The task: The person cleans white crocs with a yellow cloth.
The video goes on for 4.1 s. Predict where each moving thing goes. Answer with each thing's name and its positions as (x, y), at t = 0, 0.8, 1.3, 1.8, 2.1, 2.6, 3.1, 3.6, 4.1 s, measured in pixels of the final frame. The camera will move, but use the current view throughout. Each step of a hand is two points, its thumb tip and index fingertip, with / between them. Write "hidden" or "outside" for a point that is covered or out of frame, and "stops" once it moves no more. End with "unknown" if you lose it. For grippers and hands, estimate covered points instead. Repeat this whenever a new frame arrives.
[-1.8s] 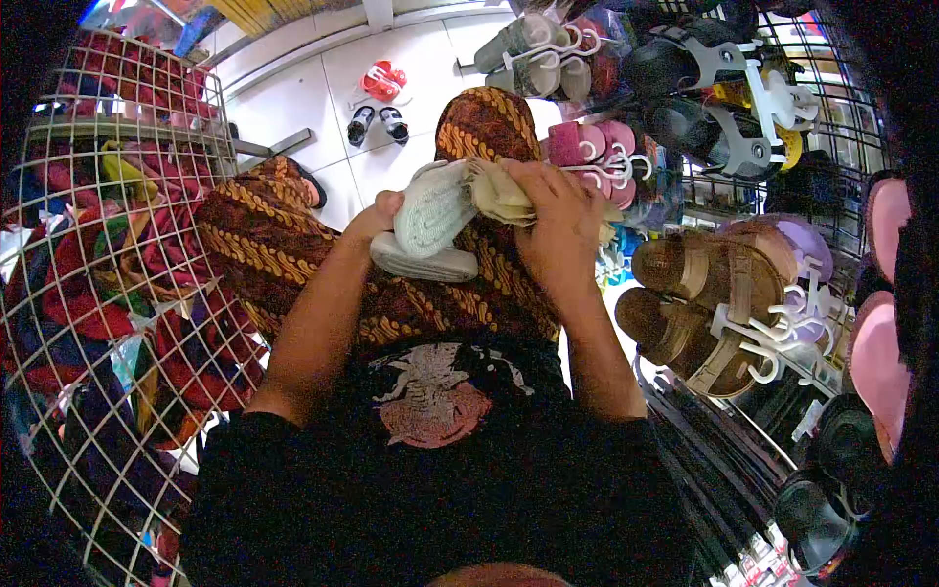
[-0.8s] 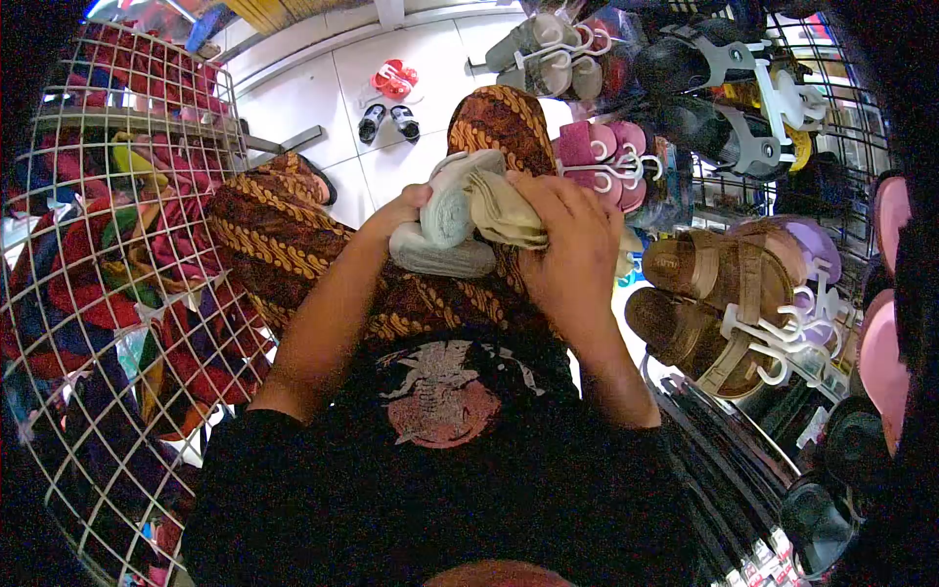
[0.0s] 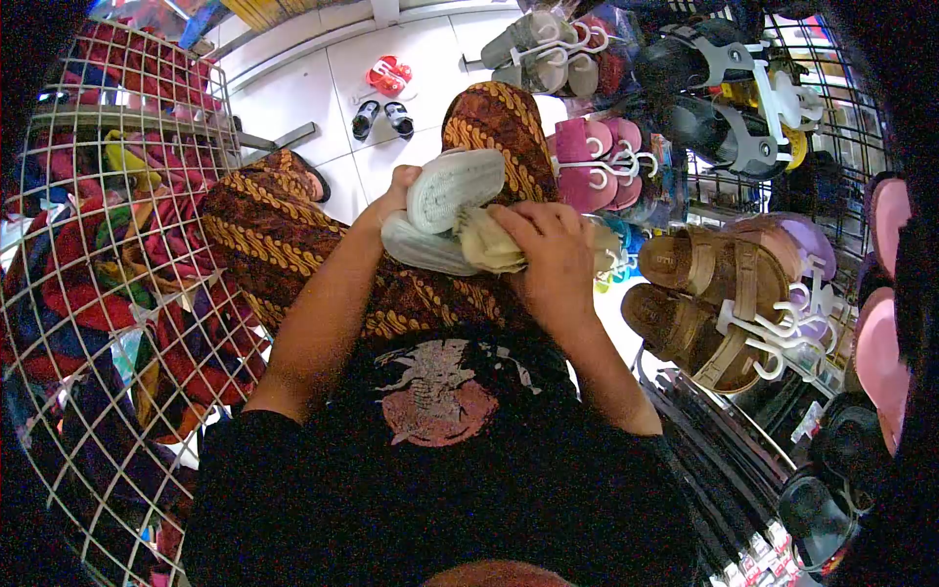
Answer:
pair of small white crocs: (443, 210) (439, 211) (438, 219) (444, 219) (443, 220) (447, 217) (449, 222) (460, 241) (447, 246)
yellow cloth: (491, 241) (482, 239) (513, 198) (529, 188) (519, 188) (533, 183) (555, 173) (533, 221) (514, 216)
left hand: (415, 161)/(472, 154) (419, 160)/(473, 162) (416, 161)/(468, 165) (423, 159)/(469, 165) (429, 165)/(470, 167) (436, 162)/(475, 176) (434, 179)/(475, 175) (463, 268)/(485, 236) (438, 263)/(479, 228)
right hand: (523, 249)/(501, 210) (502, 248)/(491, 205) (535, 230)/(528, 185) (541, 219)/(540, 170) (530, 208)/(530, 161) (536, 209)/(544, 161) (537, 188)/(575, 149) (542, 243)/(533, 194) (520, 231)/(528, 182)

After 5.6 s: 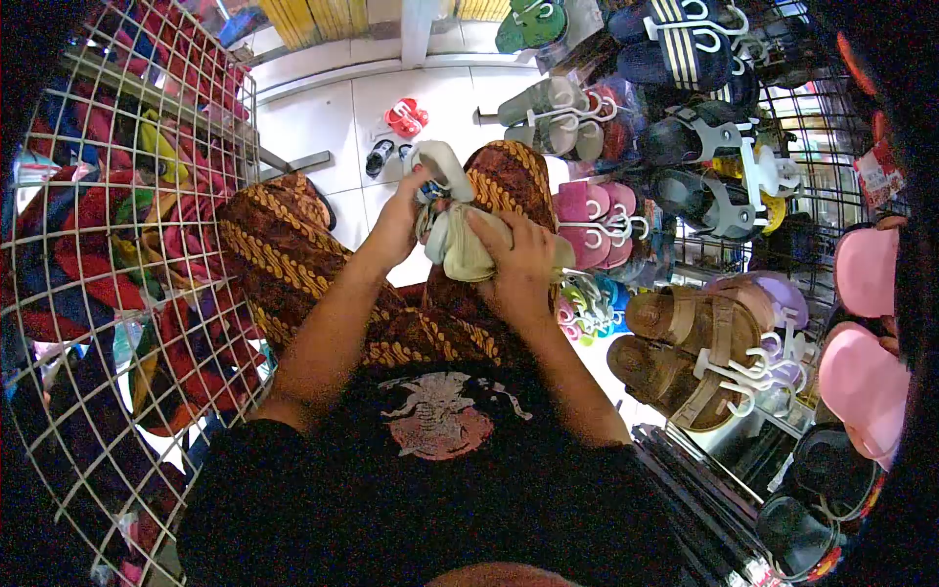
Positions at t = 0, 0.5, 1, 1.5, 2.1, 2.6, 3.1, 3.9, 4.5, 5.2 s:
pair of small white crocs: (442, 195) (440, 209) (440, 234) (406, 192) (409, 194) (380, 161) (386, 166) (395, 165) (435, 171) (465, 195)
yellow cloth: (472, 244) (494, 204) (486, 194) (477, 235) (475, 231) (499, 227) (495, 231) (472, 223) (485, 213) (525, 276)
left hand: (426, 175)/(445, 188) (424, 164)/(447, 178) (439, 176)/(455, 201) (387, 153)/(424, 159) (397, 159)/(440, 174) (358, 135)/(384, 136) (391, 147)/(407, 144) (403, 152)/(406, 148) (466, 175)/(461, 168) (472, 195)/(486, 186)
right hand: (485, 269)/(473, 215) (491, 231)/(494, 175) (501, 219)/(489, 164) (488, 237)/(469, 199) (486, 248)/(476, 205) (513, 247)/(500, 200) (510, 245)/(502, 202) (476, 234)/(463, 193) (474, 236)/(478, 183) (507, 296)/(528, 225)

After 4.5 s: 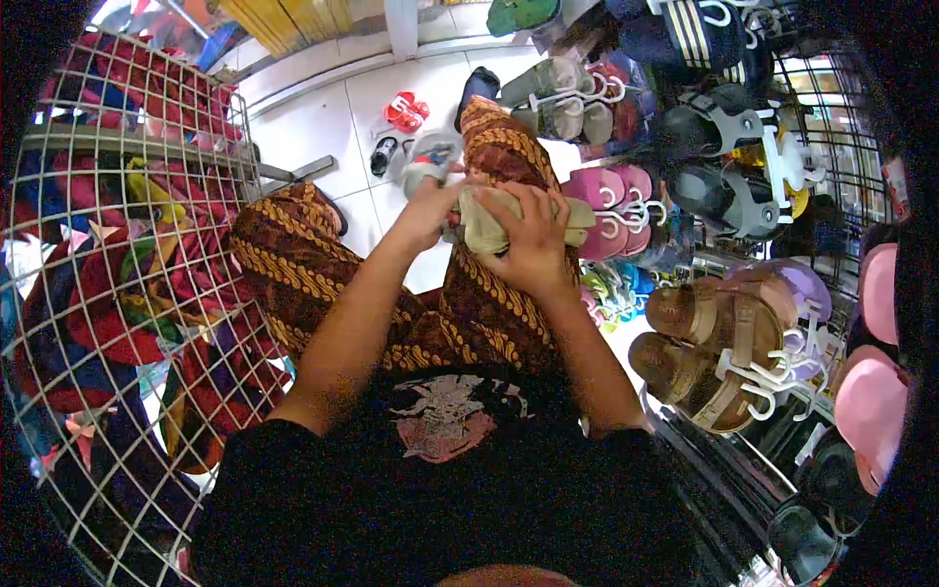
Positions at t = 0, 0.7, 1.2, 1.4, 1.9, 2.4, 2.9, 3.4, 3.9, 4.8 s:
pair of small white crocs: (437, 176) (470, 203) (478, 198) (472, 211) (463, 215) (468, 216) (472, 222) (482, 225) stops
yellow cloth: (493, 220) (538, 291) (526, 282) (530, 281) (498, 294) (524, 279) (529, 257) (522, 255) (530, 252) (564, 305)
left hand: (470, 178)/(465, 170) (477, 205)/(491, 191) (472, 196)/(486, 204) (472, 215)/(467, 230) (464, 205)/(480, 215) (448, 183)/(489, 204) (448, 179)/(485, 208) (458, 186)/(495, 205) (452, 184)/(466, 202) (469, 209)/(473, 200)
right hand: (484, 244)/(481, 191) (521, 310)/(537, 240) (515, 299)/(523, 236) (518, 296)/(526, 238) (500, 313)/(472, 272) (524, 293)/(500, 264) (520, 213)/(533, 206) (503, 204)/(523, 206) (515, 201)/(527, 204) (507, 298)/(527, 218)

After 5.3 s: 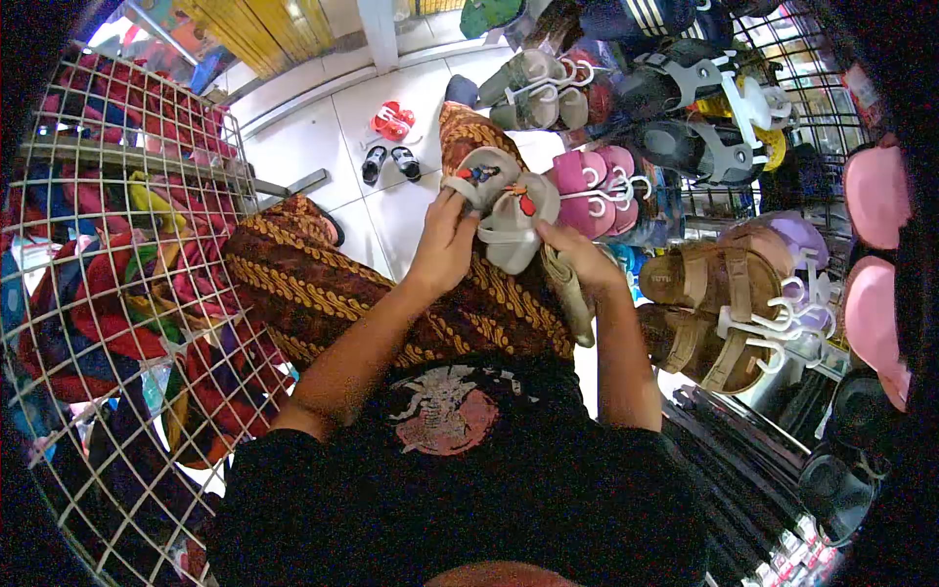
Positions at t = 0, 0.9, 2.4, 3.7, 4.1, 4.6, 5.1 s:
pair of small white crocs: (502, 205) (512, 224) (491, 267) (492, 273) (486, 266) (468, 269) (456, 322)
yellow cloth: (566, 291) (562, 303) (548, 268) (580, 274) (564, 292) (562, 267) (525, 326)
left hand: (478, 213)/(475, 189) (515, 264)/(486, 229) (511, 261)/(510, 217) (501, 288)/(512, 225) (497, 277)/(498, 219) (479, 281)/(475, 232) (456, 344)/(460, 296)
right hand: (534, 225)/(525, 242) (559, 231)/(559, 221) (564, 291)/(556, 248) (574, 295)/(582, 262) (557, 312)/(567, 275) (550, 284)/(560, 244) (543, 347)/(532, 309)

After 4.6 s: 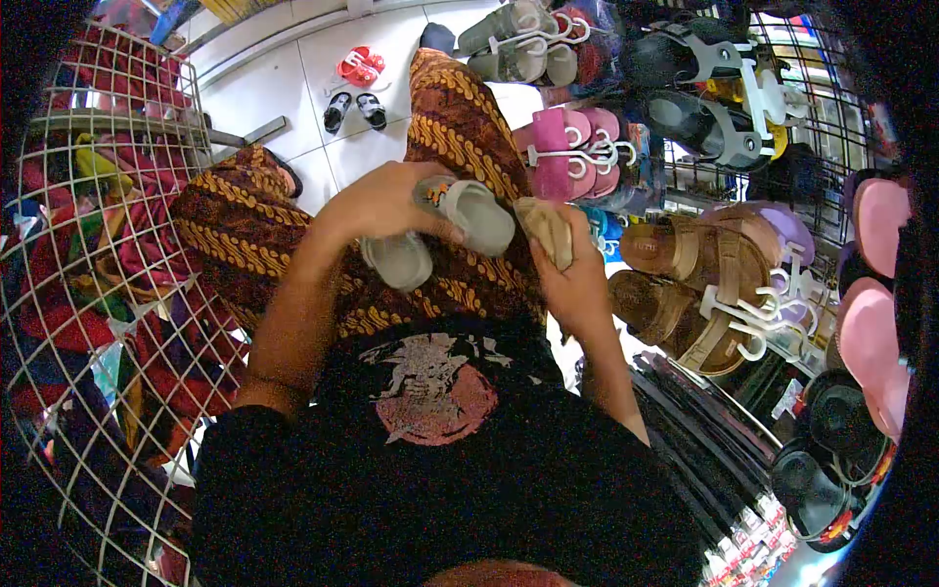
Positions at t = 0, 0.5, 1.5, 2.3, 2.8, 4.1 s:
pair of small white crocs: (440, 227) (426, 287) (420, 282) (320, 50) (315, 58) (317, 67)
yellow cloth: (546, 230) (502, 292) (485, 288) (413, 15) (366, 32) (360, 50)
left hand: (454, 241)/(450, 186) (428, 313)/(431, 257) (424, 303)/(441, 244) (336, 71)/(298, 16) (320, 64)/(284, 44) (321, 75)/(296, 52)
right hand: (532, 249)/(545, 206) (520, 316)/(509, 273) (497, 305)/(487, 270) (393, 25)/outside (351, 31)/(364, 28) (356, 44)/(375, 40)

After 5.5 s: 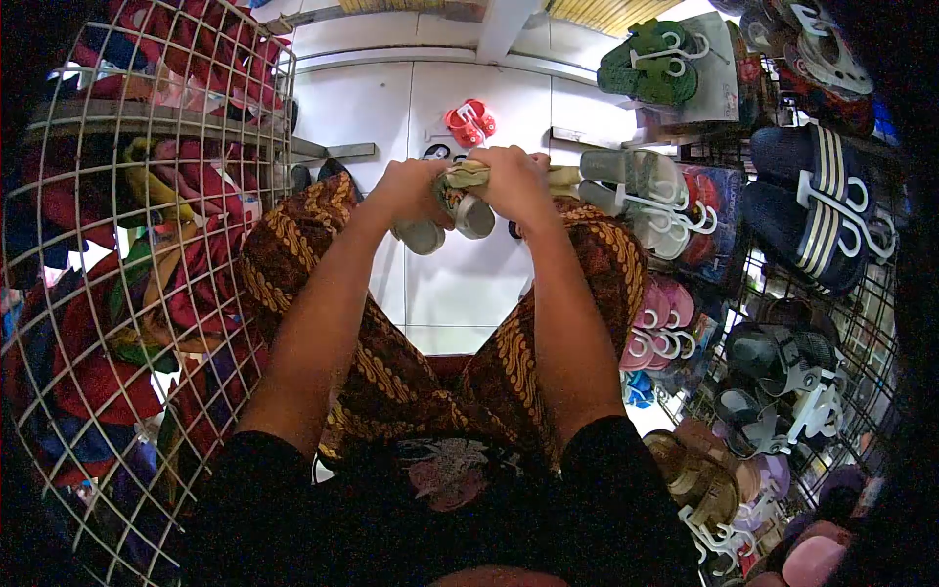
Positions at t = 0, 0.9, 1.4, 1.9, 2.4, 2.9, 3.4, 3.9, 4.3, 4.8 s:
pair of small white crocs: (452, 213) (466, 195) (418, 122) (430, 104) (456, 104) (448, 102) (434, 100) (449, 113) stops
yellow cloth: (477, 176) (523, 131) (465, 215) (478, 182) (505, 177) (499, 178) (497, 181) (493, 198) stops
left hand: (444, 228)/(451, 183) (468, 207)/(457, 164) (419, 114)/(410, 111) (400, 129)/(411, 118) (429, 124)/(434, 114) (439, 128)/(458, 120) (437, 143)/(440, 123) (446, 142)/(453, 127) (449, 144)/(445, 130) (454, 144)/(449, 133)
right hand: (467, 186)/(470, 169) (512, 133)/(528, 126) (441, 210)/(433, 172) (468, 150)/(462, 148) (513, 126)/(498, 126) (515, 124)/(491, 124) (489, 138)/(495, 139) (484, 155)/(491, 148) (476, 152)/(487, 141) (484, 152)/(494, 147)

